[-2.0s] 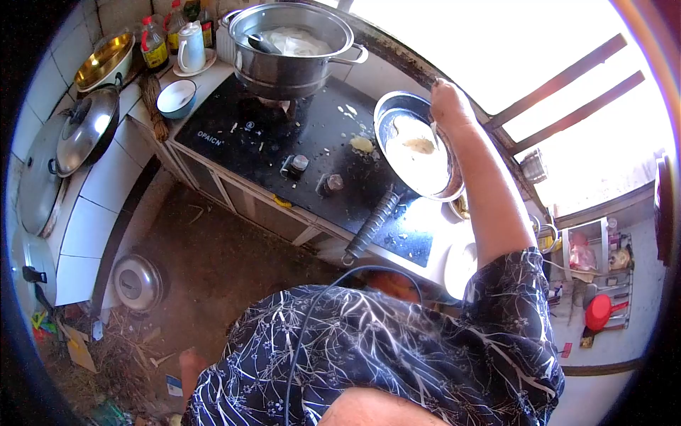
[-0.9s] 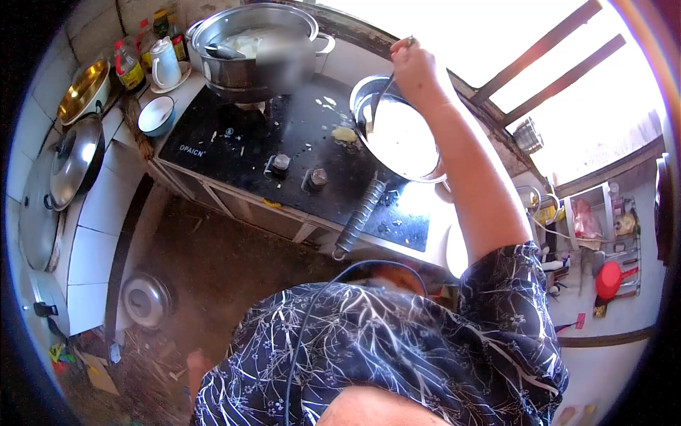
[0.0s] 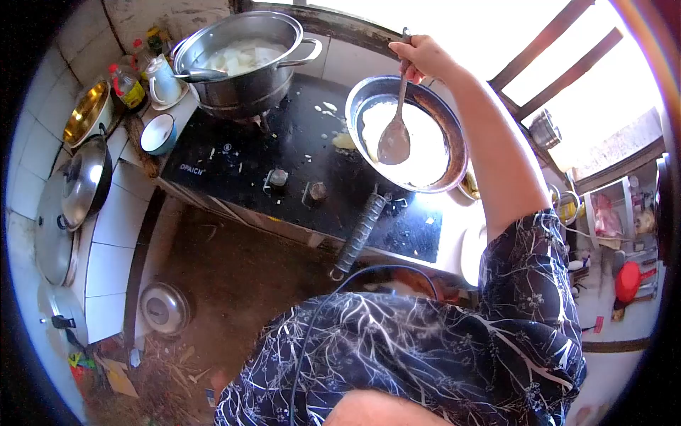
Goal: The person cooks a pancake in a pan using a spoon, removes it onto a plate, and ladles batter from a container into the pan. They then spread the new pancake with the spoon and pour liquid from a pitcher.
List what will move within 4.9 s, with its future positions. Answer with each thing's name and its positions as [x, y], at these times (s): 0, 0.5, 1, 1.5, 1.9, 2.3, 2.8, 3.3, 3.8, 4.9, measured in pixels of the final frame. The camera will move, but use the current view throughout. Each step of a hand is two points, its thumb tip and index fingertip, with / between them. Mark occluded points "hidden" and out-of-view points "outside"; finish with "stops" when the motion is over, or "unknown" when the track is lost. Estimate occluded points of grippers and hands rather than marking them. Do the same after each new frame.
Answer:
metal spatula spoon: [399, 115] [395, 78] [436, 89] [408, 115] [418, 104] [463, 119] [429, 107] [461, 131] [479, 152] [479, 168]
right hand: [391, 42]/[401, 55] [400, 18]/[406, 32] [469, 44]/[469, 56] [449, 67]/[446, 80] [465, 77]/[459, 85] [510, 99]/[503, 108] [479, 95]/[468, 101] [513, 129]/[504, 132] [532, 151]/[523, 151] [538, 165]/[528, 166]

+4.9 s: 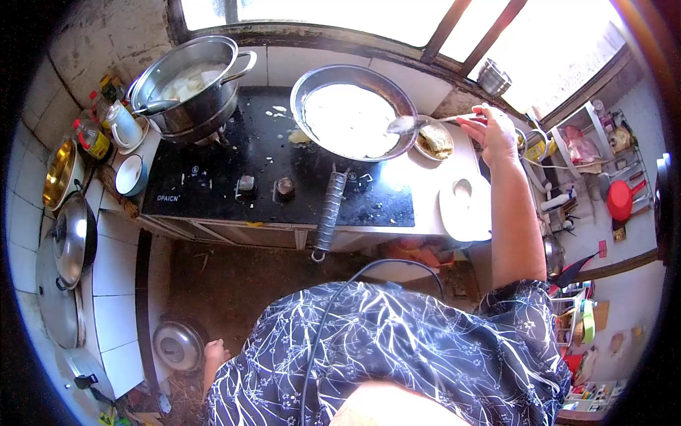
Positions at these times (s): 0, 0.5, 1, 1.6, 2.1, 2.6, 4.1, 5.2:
metal spatula spoon: [428, 122] [413, 107] [398, 106] [421, 124] [349, 97] [372, 126] [422, 100] [381, 106]
left hand: [221, 337]/[221, 338] [225, 342]/[227, 345] [227, 343]/[228, 345] [230, 339]/[230, 340] [233, 346]/[232, 347] [232, 345]/[232, 347] [237, 355]/[241, 358] [233, 352]/[236, 355]
right hand: [483, 102]/[474, 106] [453, 90]/[450, 92] [424, 114]/[416, 109] [459, 115]/[455, 113] [376, 94]/[375, 92] [419, 112]/[416, 107] [457, 65]/[453, 62] [436, 105]/[433, 100]

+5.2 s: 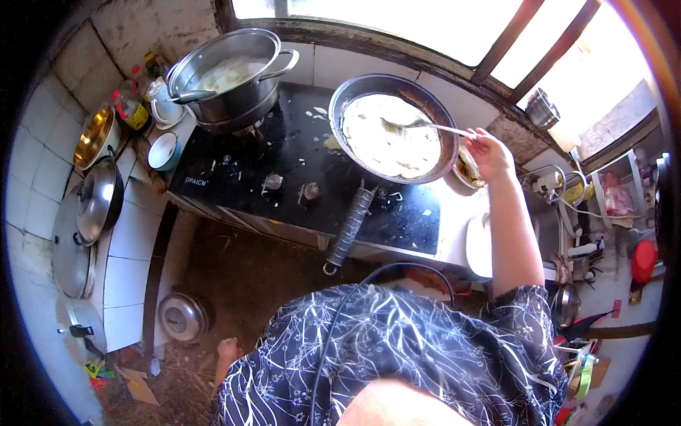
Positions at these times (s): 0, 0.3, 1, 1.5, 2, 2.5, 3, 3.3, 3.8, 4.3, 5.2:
metal spatula spoon: [424, 125] [439, 148] [415, 115] [437, 129] [411, 113] [405, 124] [465, 155] [444, 164] [414, 140] [438, 135] [448, 76]
white lidded pitcher: [163, 102] [163, 102] [163, 102] [163, 102] [163, 102] [163, 102] [163, 102] [163, 102] [163, 102] [163, 102] [170, 135]
left hand: [235, 334]/[237, 338] [226, 327]/[227, 330] [220, 329]/[221, 332] [226, 338]/[229, 343] [226, 335]/[227, 337] [229, 335]/[229, 335] [232, 336]/[230, 337] [227, 316]/[227, 316] [176, 218]/[176, 215] [151, 112]/[153, 119] [151, 126]/[159, 134]
right hand: [480, 132]/[478, 127] [488, 167]/[488, 162] [468, 146]/[456, 126] [467, 159]/[457, 142] [447, 145]/[436, 129] [433, 154]/[426, 142] [498, 183]/[491, 172] [489, 184]/[483, 174] [452, 172]/[450, 159] [470, 199]/[471, 186] [492, 107]/[488, 108]

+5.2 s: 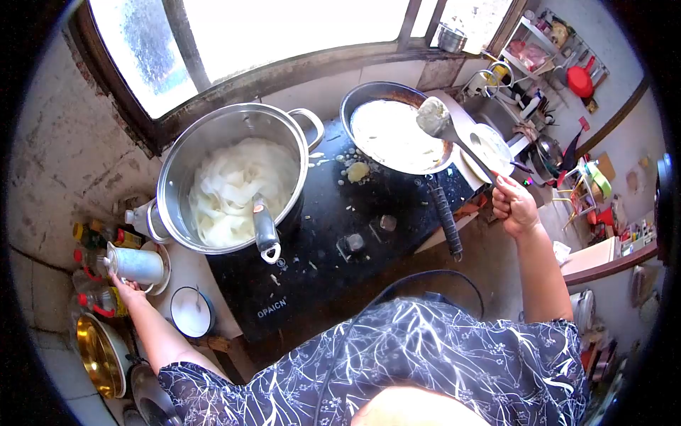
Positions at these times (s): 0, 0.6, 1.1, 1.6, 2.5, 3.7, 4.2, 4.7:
metal spatula spoon: [455, 140] [403, 136] [431, 132] [414, 146] [427, 143] [433, 139] [433, 132] [444, 138]
white lidded pitcher: [135, 265] [144, 334] [273, 358] [409, 210] [364, 179] [370, 164] [371, 162] [357, 165]
left hand: [107, 268]/[118, 268] [107, 360]/[114, 350] [211, 411]/[198, 382] [356, 198]/[347, 208] [361, 135]/[319, 157] [375, 129]/[333, 139] [376, 129]/[338, 139] [345, 117]/[313, 151]
right hand: [500, 176]/[491, 168] [437, 147]/[430, 139] [475, 141]/[468, 137] [452, 147]/[445, 145] [459, 144]/[452, 143] [467, 145]/[459, 143] [470, 141]/[462, 139] [471, 145]/[463, 138]

